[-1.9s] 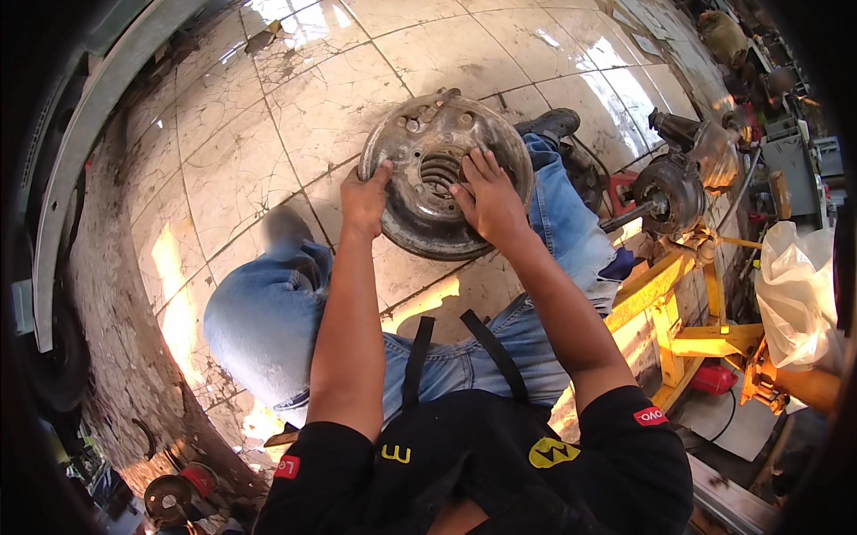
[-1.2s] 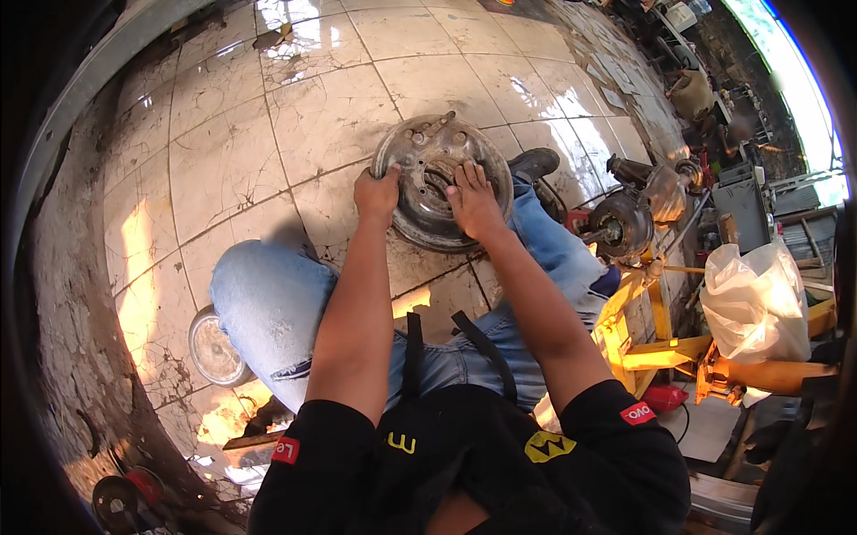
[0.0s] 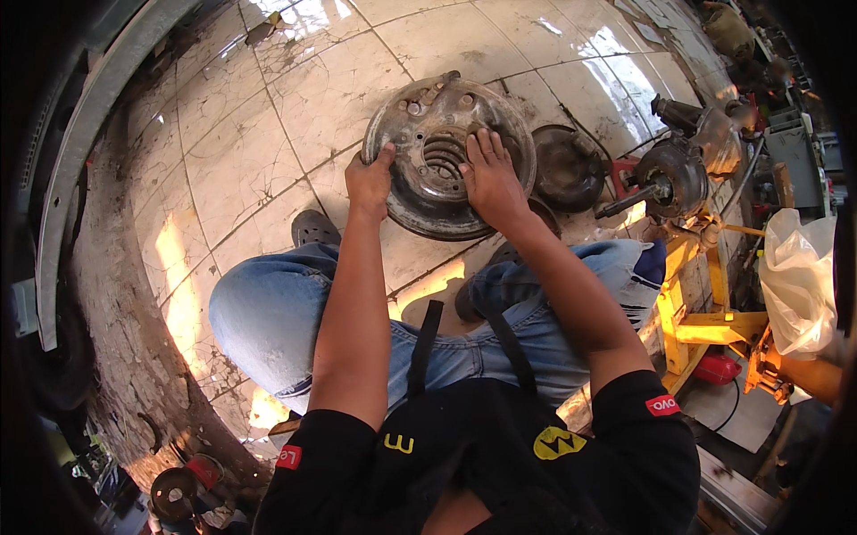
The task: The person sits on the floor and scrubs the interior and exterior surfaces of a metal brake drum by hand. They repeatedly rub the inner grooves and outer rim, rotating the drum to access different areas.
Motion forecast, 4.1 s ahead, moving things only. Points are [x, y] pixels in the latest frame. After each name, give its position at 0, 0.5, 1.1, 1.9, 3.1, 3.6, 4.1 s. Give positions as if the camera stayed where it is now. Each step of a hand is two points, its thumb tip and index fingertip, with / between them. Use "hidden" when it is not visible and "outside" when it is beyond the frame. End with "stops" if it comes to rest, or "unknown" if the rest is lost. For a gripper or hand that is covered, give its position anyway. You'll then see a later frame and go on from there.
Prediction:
brown piece of sandpaper: hidden hidden [454, 158] [436, 159] [428, 131] [462, 113] [494, 97]
left hand: [390, 145]/[383, 150] [385, 148]/[373, 150] [385, 148]/[376, 151] [366, 138]/[387, 143] [368, 140]/[393, 150] [366, 139]/[385, 151] [377, 133]/[392, 145]
right hand: [464, 166]/[473, 137] [467, 147]/[474, 116] [446, 202]/[442, 171] [414, 216]/[413, 176] [403, 163]/[422, 119] [442, 160]/[437, 132] [473, 115]/[480, 86]

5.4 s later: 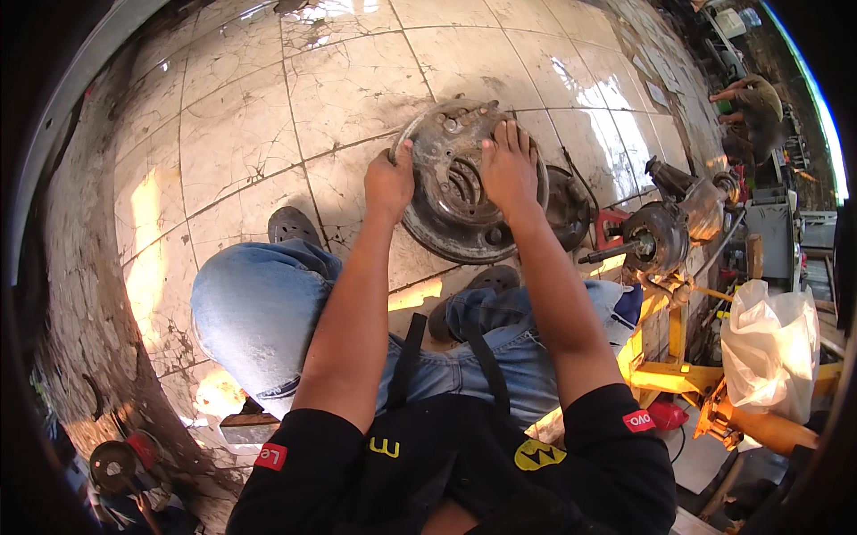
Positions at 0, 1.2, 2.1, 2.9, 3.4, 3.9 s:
brown piece of sandpaper: [518, 138] [516, 136] [543, 110] [508, 132] stops
right hand: [486, 143]/[503, 123] [486, 149]/[499, 127] [529, 130]/[541, 111] [485, 144]/[502, 124] stops

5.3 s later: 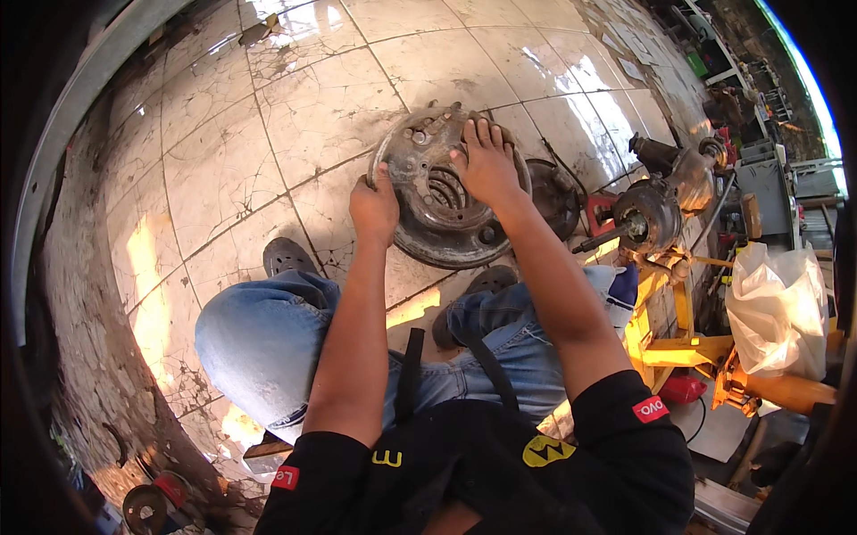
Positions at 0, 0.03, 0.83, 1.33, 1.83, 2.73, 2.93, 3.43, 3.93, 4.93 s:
brown piece of sandpaper: [487, 130] [488, 130] [494, 132] [487, 134] [481, 135] [471, 135] [475, 136] [478, 132] [476, 139] [472, 127]

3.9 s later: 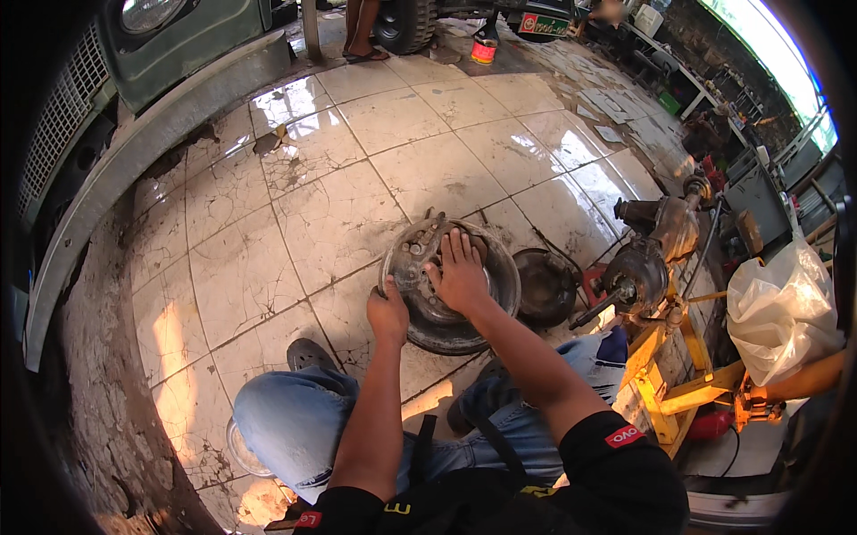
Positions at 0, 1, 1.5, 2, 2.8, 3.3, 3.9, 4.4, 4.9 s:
right hand: [431, 262]/[448, 233] [438, 250]/[447, 228] [444, 249]/[455, 225] unknown

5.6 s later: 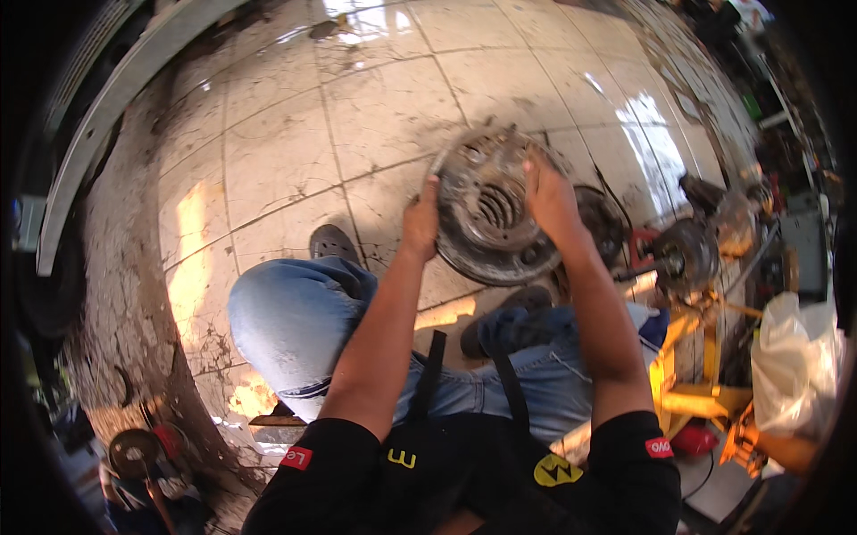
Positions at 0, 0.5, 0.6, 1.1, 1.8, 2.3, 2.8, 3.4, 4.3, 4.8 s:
brown piece of sandpaper: [538, 158] [527, 157] [545, 142] [545, 138] [554, 152] [546, 151] [556, 137] [531, 161] [567, 126] [570, 130]
left hand: [428, 178]/[438, 197] [428, 177]/[429, 184] [427, 176]/[428, 183] [432, 174]/[428, 189] stops
right hand: [530, 163]/[533, 147] [514, 169]/[517, 152] [535, 152]/[538, 135] [534, 153]/[536, 138] [519, 162]/[528, 138] [518, 160]/[526, 138] [523, 151]/[533, 128] [503, 182]/[509, 158] [556, 151]/[561, 132] [545, 151]/[553, 133]

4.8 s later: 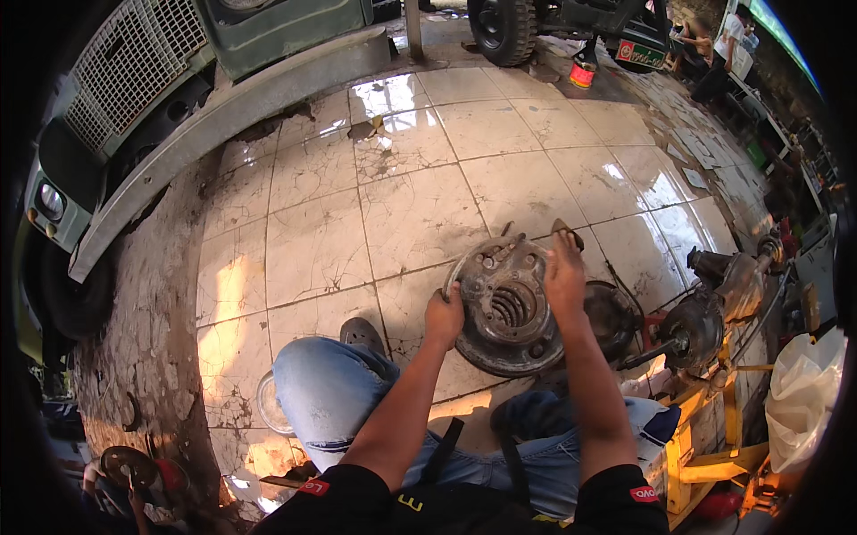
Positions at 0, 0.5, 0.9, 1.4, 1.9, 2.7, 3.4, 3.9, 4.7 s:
brown piece of sandpaper: [568, 234] [551, 248] [559, 231] [570, 213] [567, 229] [549, 244] [536, 254] [537, 256] [549, 248]
right hand: [547, 256]/[554, 239] [530, 264]/[531, 251] [551, 248]/[549, 234] [553, 239]/[555, 225] [546, 250]/[550, 236] [539, 259]/[541, 246] [518, 277]/[518, 259] [527, 275]/[526, 258] [525, 268]/[532, 247]

